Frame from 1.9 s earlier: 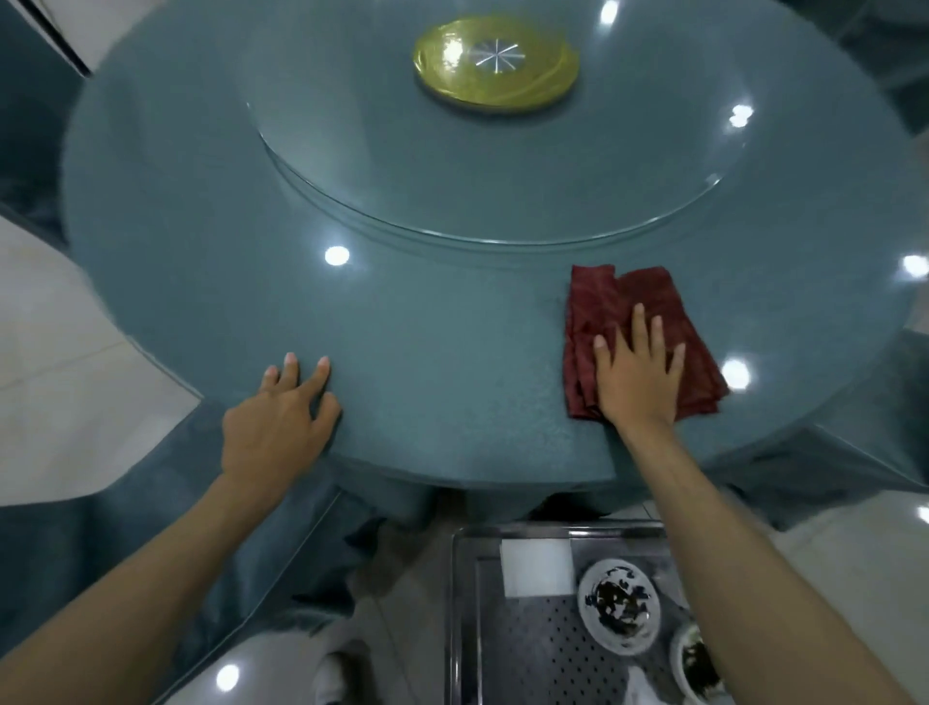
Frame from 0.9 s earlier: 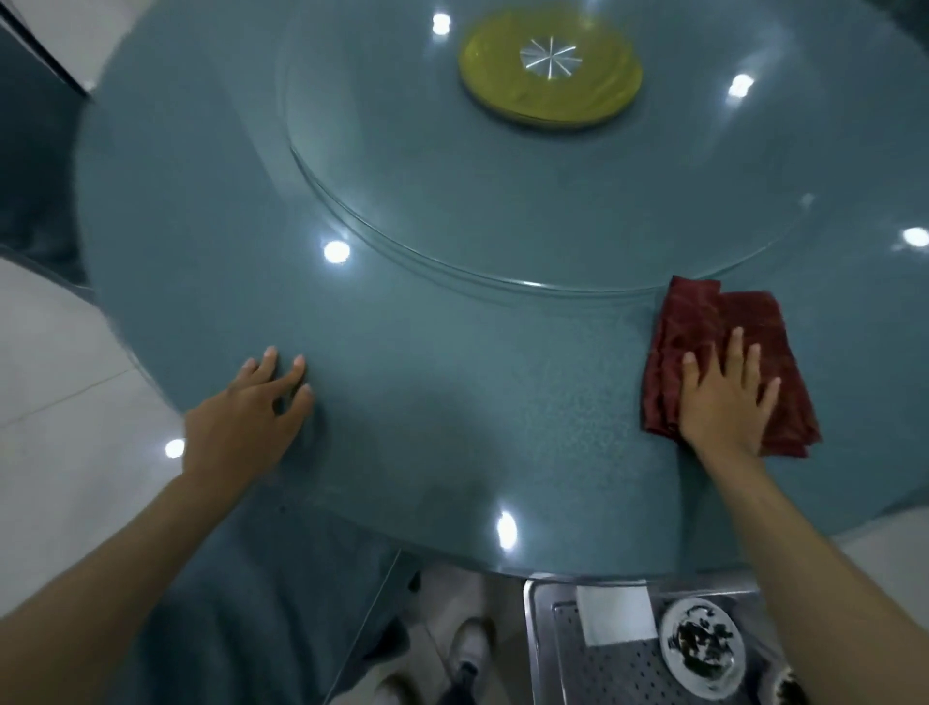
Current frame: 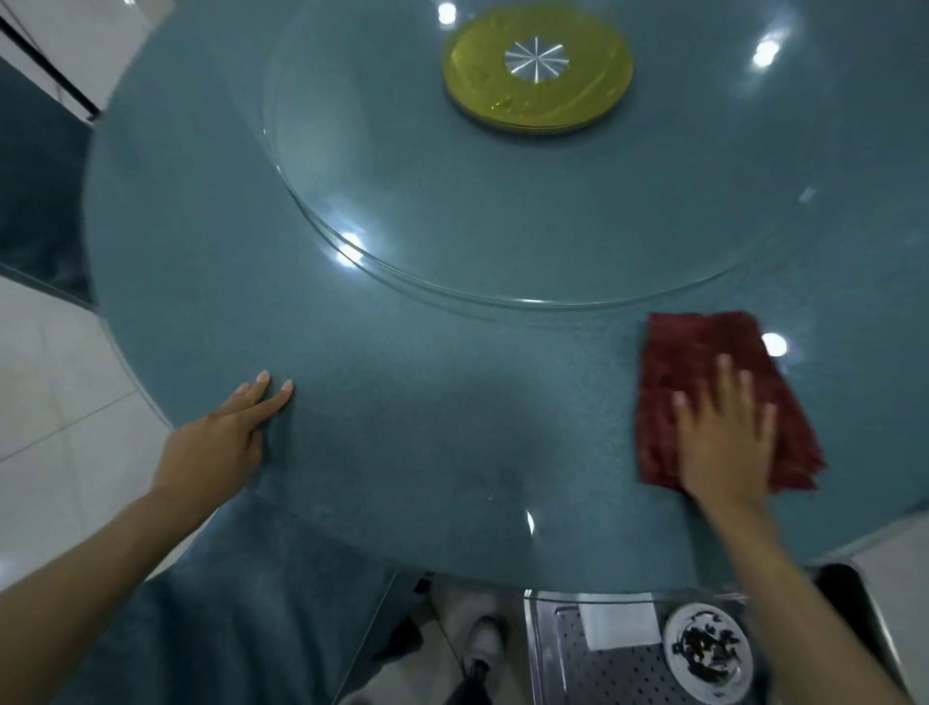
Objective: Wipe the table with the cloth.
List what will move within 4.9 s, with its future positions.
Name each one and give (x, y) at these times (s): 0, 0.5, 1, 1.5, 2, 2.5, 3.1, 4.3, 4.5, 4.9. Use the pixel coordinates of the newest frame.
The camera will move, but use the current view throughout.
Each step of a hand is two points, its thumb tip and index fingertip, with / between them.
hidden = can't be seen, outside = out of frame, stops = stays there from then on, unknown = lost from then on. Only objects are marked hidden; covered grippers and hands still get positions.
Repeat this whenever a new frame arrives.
dark red cloth: (721, 403) (565, 441) (423, 496) (650, 507) (245, 401) (247, 393) (397, 325) (226, 332) (131, 272) (279, 391)
left hand: (249, 430)/(288, 384) (258, 424)/(284, 383) (180, 387)/(207, 351) (182, 395)/(211, 357) (131, 337)/(170, 315) (131, 293)/(156, 278) (138, 304)/(154, 275) (93, 281)/(122, 278) (63, 223)/(91, 213) (106, 196)/(128, 166)
right hand: (687, 405)/(704, 386) (523, 443)/(546, 412) (390, 506)/(408, 462) (605, 488)/(647, 478) (210, 402)/(240, 364) (223, 389)/(250, 357) (363, 308)/(402, 306) (201, 316)/(243, 302) (108, 262)/(139, 241) (248, 382)/(303, 386)

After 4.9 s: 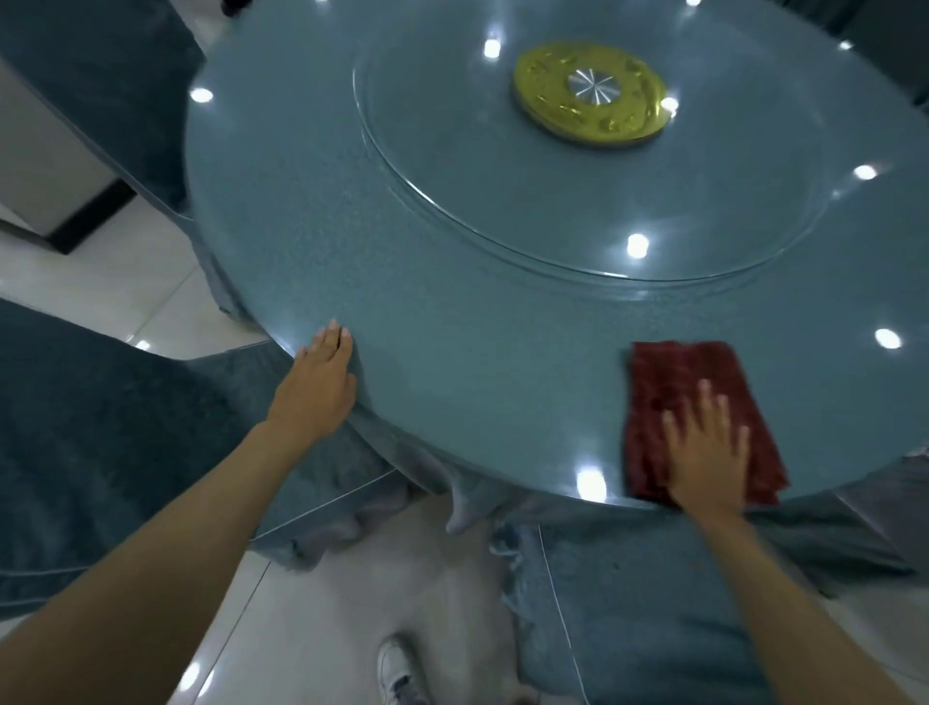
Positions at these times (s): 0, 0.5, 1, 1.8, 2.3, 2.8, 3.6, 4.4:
dark red cloth: (697, 423) (505, 379) (620, 357) (491, 304) (450, 334) (593, 410) (351, 337) (239, 221)
left hand: (338, 373)/(337, 330) (323, 359)/(343, 323) (340, 298)/(355, 274) (342, 293)/(356, 278) (266, 269)/(270, 238) (262, 256)/(277, 235) (207, 189)/(227, 169) (198, 141)/(215, 150)
right hand: (678, 432)/(681, 414) (475, 380)/(487, 348) (598, 356)/(604, 327) (458, 297)/(473, 281) (426, 334)/(441, 308) (562, 395)/(595, 392) (326, 327)/(363, 317) (209, 212)/(240, 196)

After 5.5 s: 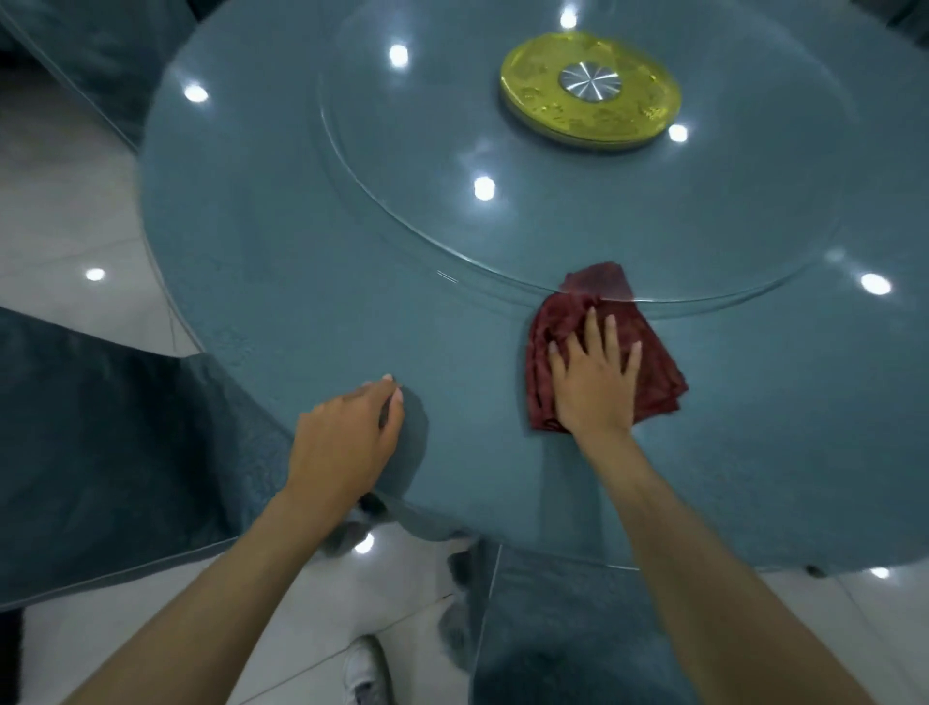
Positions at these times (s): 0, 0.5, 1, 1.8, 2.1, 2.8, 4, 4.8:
dark red cloth: (601, 353) (348, 407) (689, 481) (466, 389) (656, 417) (274, 258) (313, 328) (377, 308)
left hand: (398, 399)/(391, 401) (248, 324)/(253, 294) (246, 339)/(249, 306) (228, 273)/(239, 256) (241, 277)/(246, 254) (155, 230)/(180, 212) (184, 214)/(202, 197) (178, 142)/(198, 129)
right hand: (556, 351)/(564, 343) (324, 425)/(317, 386) (649, 478)/(673, 458) (438, 394)/(453, 353) (619, 415)/(651, 396) (238, 253)/(265, 230) (287, 316)/(328, 302) (354, 288)/(401, 293)

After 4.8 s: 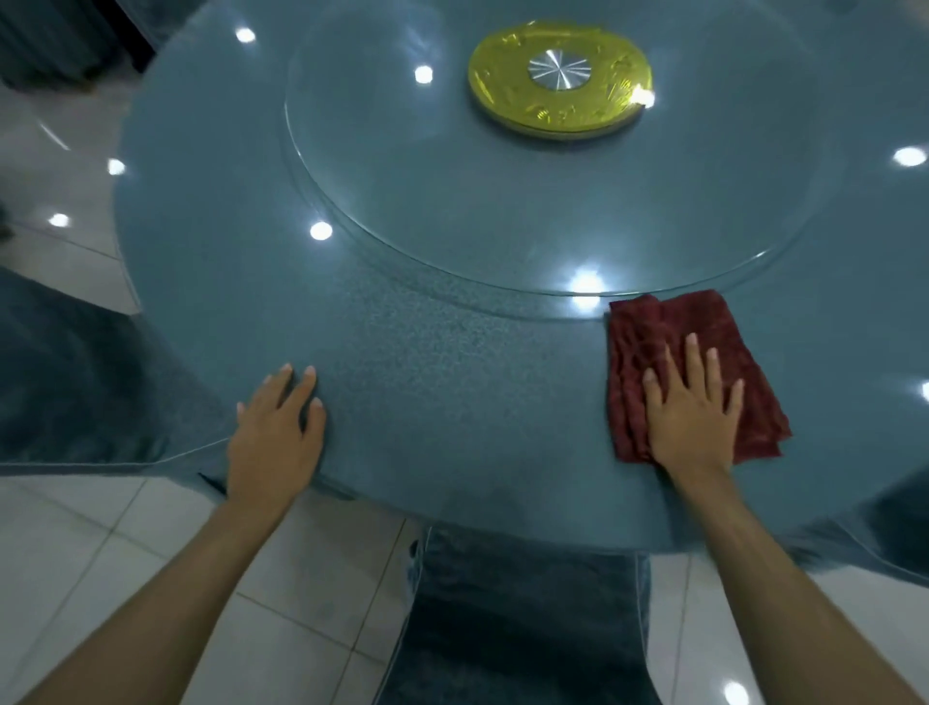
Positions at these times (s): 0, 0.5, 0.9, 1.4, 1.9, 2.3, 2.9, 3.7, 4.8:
dark red cloth: (690, 378) (486, 348) (366, 382) (623, 445) (242, 363) (339, 343) (374, 299) (357, 386) (291, 353)
left hand: (313, 406)/(304, 377) (311, 400)/(308, 377) (226, 362)/(223, 345) (218, 333)/(211, 306) (165, 275)/(188, 303) (167, 252)/(178, 233) (161, 252)/(170, 231) (137, 197)/(159, 184) (151, 117)/(176, 106)
right hand: (654, 379)/(670, 351) (448, 352)/(456, 326) (338, 391)/(336, 353) (582, 428)/(623, 415) (201, 368)/(223, 329) (315, 343)/(333, 307) (338, 288)/(372, 281) (326, 372)/(375, 377) (273, 328)/(326, 349)

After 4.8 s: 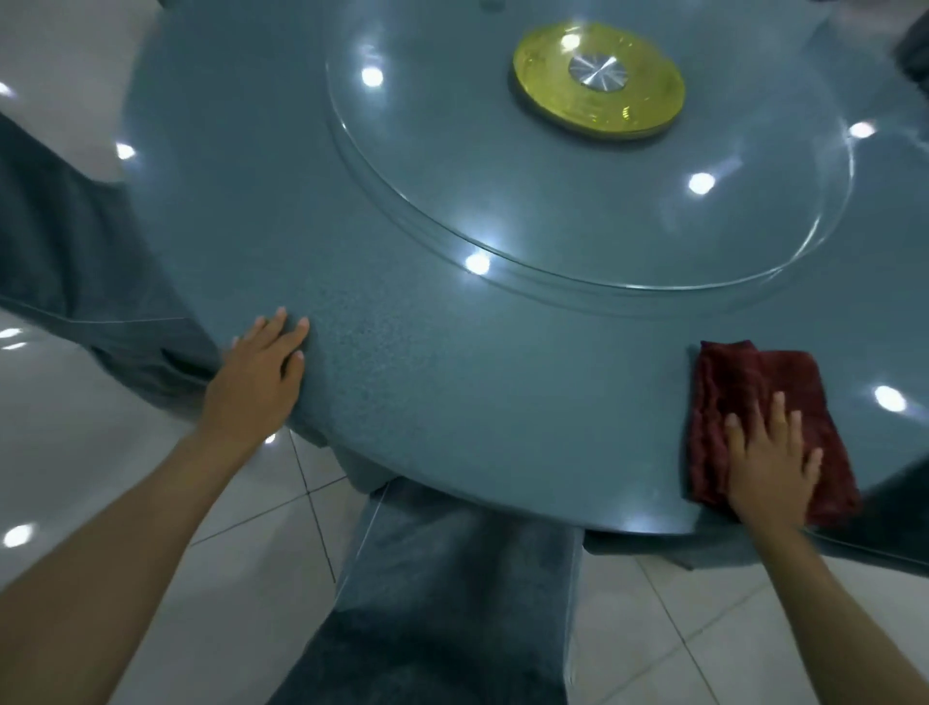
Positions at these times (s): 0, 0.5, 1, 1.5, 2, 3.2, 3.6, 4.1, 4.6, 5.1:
dark red cloth: (766, 430) (447, 335) (575, 364) (614, 399) (246, 308) (324, 213) (314, 199) (383, 291) (197, 214) (304, 331)
left hand: (296, 354)/(298, 322) (290, 353)/(299, 318) (285, 353)/(297, 318) (289, 357)/(296, 330) (104, 273)/(136, 276) (172, 179)/(178, 196) (174, 128)/(182, 127) (166, 143)/(180, 129) (150, 140)/(179, 125) (158, 145)/(180, 140)
right hand: (732, 426)/(750, 407) (411, 339)/(424, 306) (549, 362)/(558, 330) (575, 393)/(601, 368) (210, 307)/(235, 276) (293, 202)/(319, 182) (287, 198)/(303, 170) (357, 277)/(399, 277) (178, 212)/(208, 184) (284, 311)/(337, 318)

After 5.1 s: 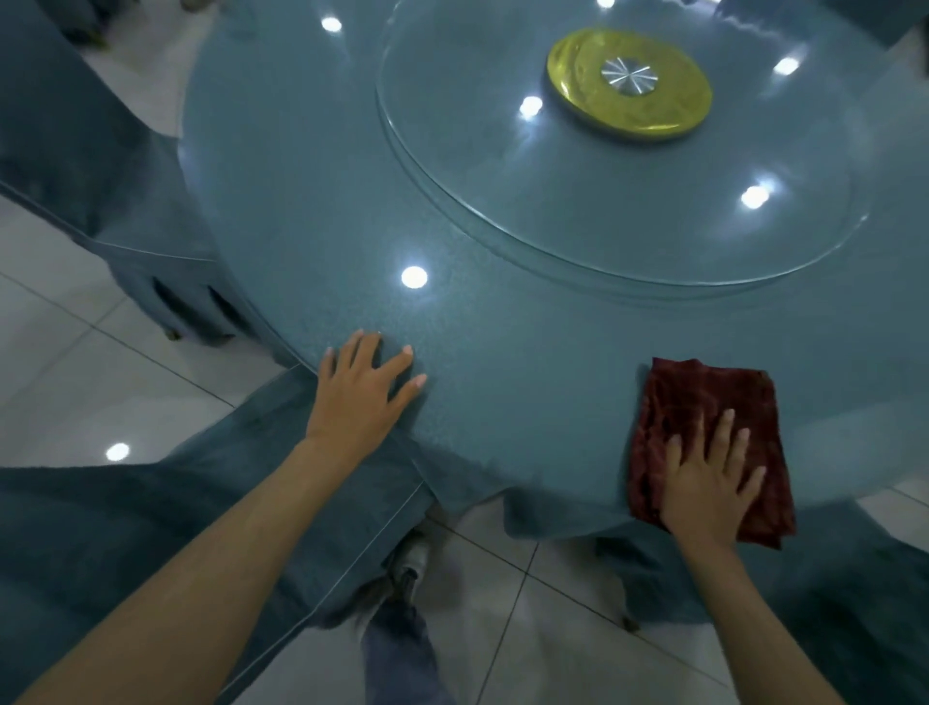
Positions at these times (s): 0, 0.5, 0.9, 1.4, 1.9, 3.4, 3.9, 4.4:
dark red cloth: (711, 449) (429, 349) (389, 325) (586, 343) (331, 235) (281, 259) (226, 195) (369, 310)
left hand: (415, 382)/(402, 361) (282, 287)/(311, 257) (259, 265)/(293, 237) (282, 258)/(291, 242) (233, 199)/(234, 168) (157, 170)/(200, 158) (122, 93)/(159, 78) (223, 111)/(245, 105)
right hand: (678, 446)/(704, 419) (394, 354)/(416, 314) (363, 331)/(370, 292) (552, 326)/(586, 316) (297, 228)/(320, 208) (259, 244)/(296, 232) (203, 191)/(235, 181) (358, 286)/(400, 295)

